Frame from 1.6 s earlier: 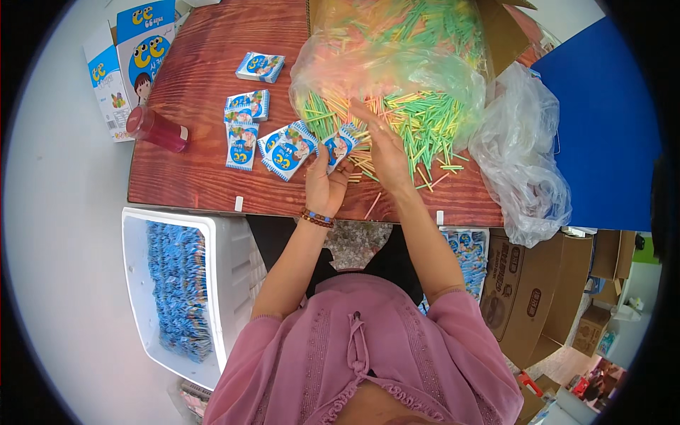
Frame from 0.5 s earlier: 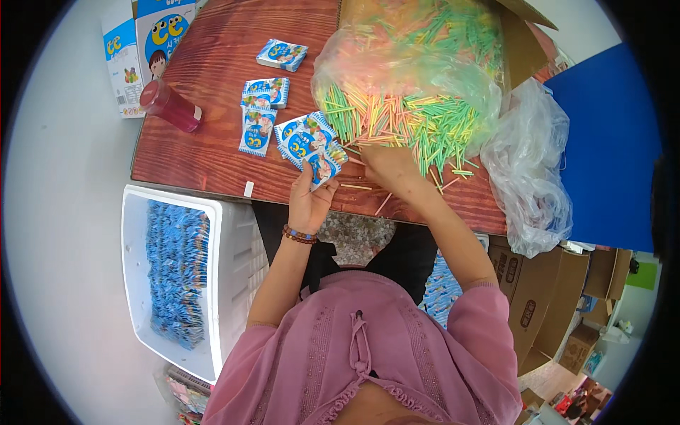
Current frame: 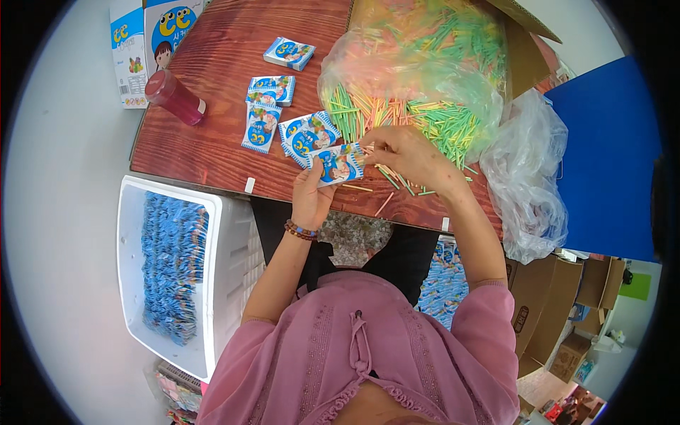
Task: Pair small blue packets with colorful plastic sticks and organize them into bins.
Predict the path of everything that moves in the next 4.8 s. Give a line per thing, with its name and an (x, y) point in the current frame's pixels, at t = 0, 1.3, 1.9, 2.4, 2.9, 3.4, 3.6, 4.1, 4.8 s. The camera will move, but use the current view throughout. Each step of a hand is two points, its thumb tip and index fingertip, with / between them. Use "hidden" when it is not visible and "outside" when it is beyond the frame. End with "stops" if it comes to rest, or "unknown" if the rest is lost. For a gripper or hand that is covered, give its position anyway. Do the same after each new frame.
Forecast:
small blue packet: (337, 165) (329, 162) (259, 127) (264, 128) (263, 112) (252, 128) stops
small blue packet: (309, 138) (309, 138) (309, 138) (309, 138) (309, 138) (309, 138) (302, 139) (342, 166) (346, 176)
left hand: (315, 159)/(330, 152) (332, 165)/(332, 150) (256, 128)/(254, 124) (265, 131)/(246, 127) (266, 112)/(245, 115) (301, 145)/(281, 137) (295, 147)/(278, 145) (326, 160)/(328, 162) (321, 169)/(328, 170)
right hand: (368, 159)/(371, 152) (348, 155)/(347, 154) (322, 169)/(321, 168) (347, 174)/(344, 174) (357, 171)/(352, 171) (359, 180)/(365, 173) (363, 170)/(369, 165) (356, 160)/(357, 162) (379, 174)/(375, 179)

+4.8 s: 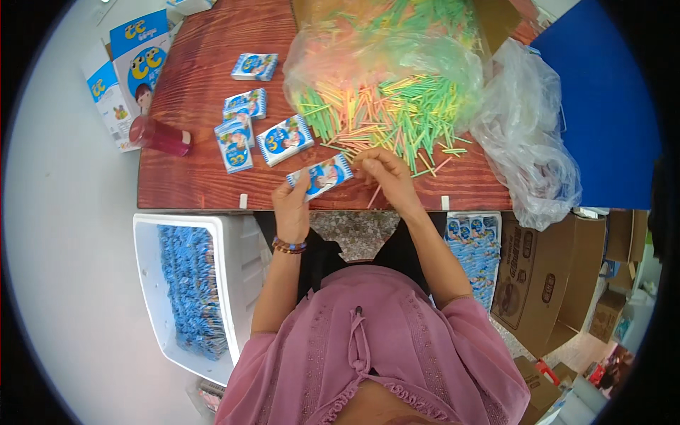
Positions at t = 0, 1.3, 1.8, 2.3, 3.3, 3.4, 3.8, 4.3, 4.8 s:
small blue packet: (321, 176) (311, 178) (325, 167) (339, 153) (338, 145) (333, 144) (328, 137) (316, 162) (317, 166)
left hand: (303, 173)/(312, 171) (295, 178)/(301, 173) (305, 166)/(315, 165) (319, 152)/(331, 147) (323, 142)/(334, 132) (318, 141)/(330, 127) (313, 139)/(326, 126) (301, 161)/(318, 147) (306, 160)/(323, 148)
right hand: (359, 166)/(357, 171) (393, 127)/(395, 128) (398, 105)/(387, 105) (387, 114)/(372, 113) (367, 115)/(341, 107) (359, 117)/(334, 107) (385, 117)/(377, 106) (379, 192)/(377, 184) (349, 155)/(346, 148)

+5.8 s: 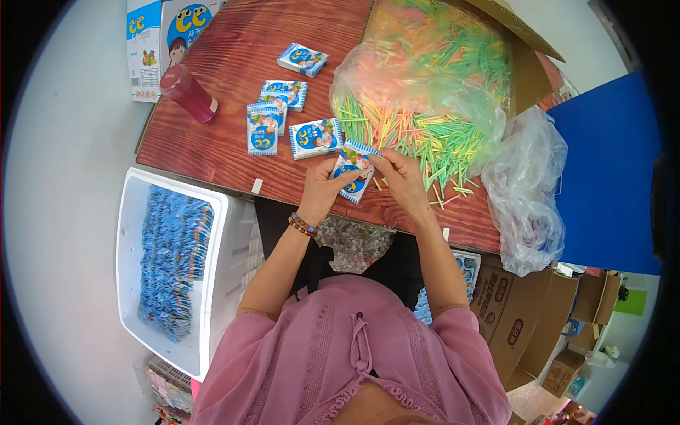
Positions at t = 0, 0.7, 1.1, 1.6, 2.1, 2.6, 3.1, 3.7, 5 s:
small blue packet: (354, 171) (265, 127) stops
small blue packet: (316, 137) (316, 137) (316, 137) (316, 137) (339, 157) (348, 177) (350, 182) (343, 180) (343, 181)
left hand: (356, 173)/(358, 163) (264, 127)/(249, 124) (283, 135)/(262, 123) (304, 137)/(290, 122) (320, 150)/(318, 149) (335, 171)/(339, 169) (331, 172)/(339, 175) (325, 176)/(333, 177) (324, 175)/(331, 175)
right hand: (375, 159)/(370, 163) (351, 182)/(350, 179) (362, 184)/(361, 173) (364, 182)/(365, 171) (364, 158)/(364, 154) (361, 175)/(358, 177) (365, 197)/(364, 184) (430, 181)/(440, 187) (420, 175)/(421, 173)

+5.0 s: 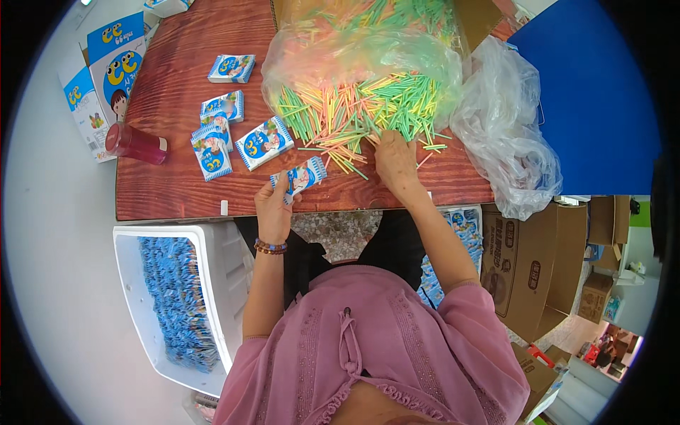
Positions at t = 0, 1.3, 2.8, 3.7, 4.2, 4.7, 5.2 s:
small blue packet: (300, 177) (302, 170) (320, 150) (311, 163) (317, 162) (318, 160) (318, 133)
bunch of colorful sticks: (377, 139) (379, 127) (342, 138) hidden hidden hidden hidden
few green sticks: hidden hidden hidden (406, 150) (409, 141) (355, 138) hidden
left hand: (281, 177)/(289, 174) (283, 171)/(293, 171) (300, 151)/(308, 148) (291, 164)/(304, 161) (297, 163)/(309, 163) (302, 157)/(314, 156) (299, 131)/(311, 128)
right hand: (383, 144)/(385, 142) (375, 128)/(368, 129) (369, 114)/(358, 121) (403, 161)/(406, 158) (402, 147)/(405, 149) (349, 144)/(346, 140) (341, 119)/(333, 113)

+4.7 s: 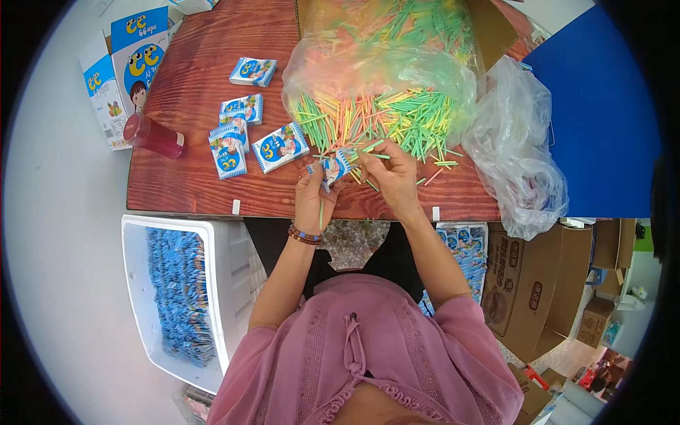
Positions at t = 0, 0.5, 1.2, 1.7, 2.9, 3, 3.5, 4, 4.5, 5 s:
small blue packet: (331, 168) (334, 142) (342, 152) (339, 178) (228, 150) stops
small blue packet: (280, 147) (280, 147) (280, 147) (280, 147) (280, 147) (280, 147) (285, 142) (275, 136) (272, 141) (323, 171)
left hand: (317, 164)/(328, 164) (315, 139)/(327, 137) (316, 162)/(329, 150) (338, 188)/(337, 171) (226, 154)/(205, 151) (227, 156)/(206, 152) (282, 143)/(267, 131) (270, 134)/(257, 128) (268, 137)/(259, 131) (317, 168)/(317, 159)
right hand: (363, 155)/(360, 151) (356, 130)/(349, 124) (356, 154)/(352, 137) (350, 175)/(344, 163) (346, 181)/(340, 181) (347, 183)/(341, 182) (350, 183)/(345, 181) (349, 181)/(345, 179) (349, 182)/(344, 180) (344, 167)/(345, 170)

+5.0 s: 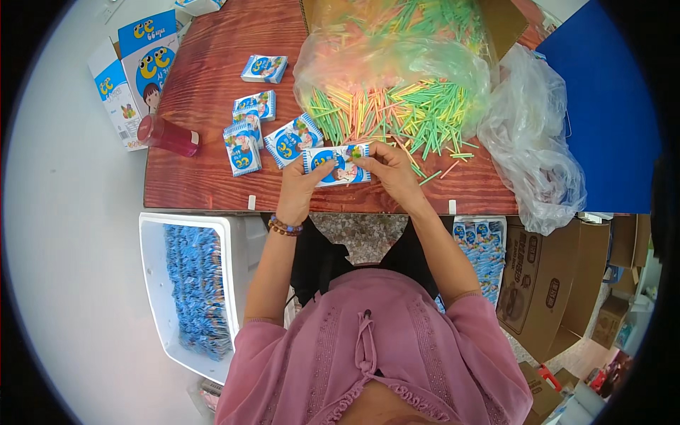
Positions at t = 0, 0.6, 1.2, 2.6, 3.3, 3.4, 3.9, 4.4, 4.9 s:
small blue packet: (337, 166) (338, 176) (337, 177) (317, 181) (314, 176) (313, 171) (338, 159) (335, 156) (341, 146)
bunch of pink and yellow sticks: hidden hidden hidden (352, 91) (364, 85) (369, 90) (381, 132) (358, 134) hidden
left hand: (331, 162)/(331, 154) (325, 171)/(331, 168) (321, 173)/(331, 174) (307, 178)/(316, 176) (302, 176)/(311, 174) (302, 174)/(312, 173) (322, 160)/(337, 156) (321, 155)/(333, 145) (326, 151)/(339, 136)
right hand: (357, 161)/(359, 164) (360, 167)/(358, 170) (351, 199)/(340, 181) (340, 104)/(346, 90) (357, 91)/(363, 85) (364, 91)/(352, 99) (383, 124)/(371, 112) (357, 140)/(347, 120) (359, 150)/(358, 135)

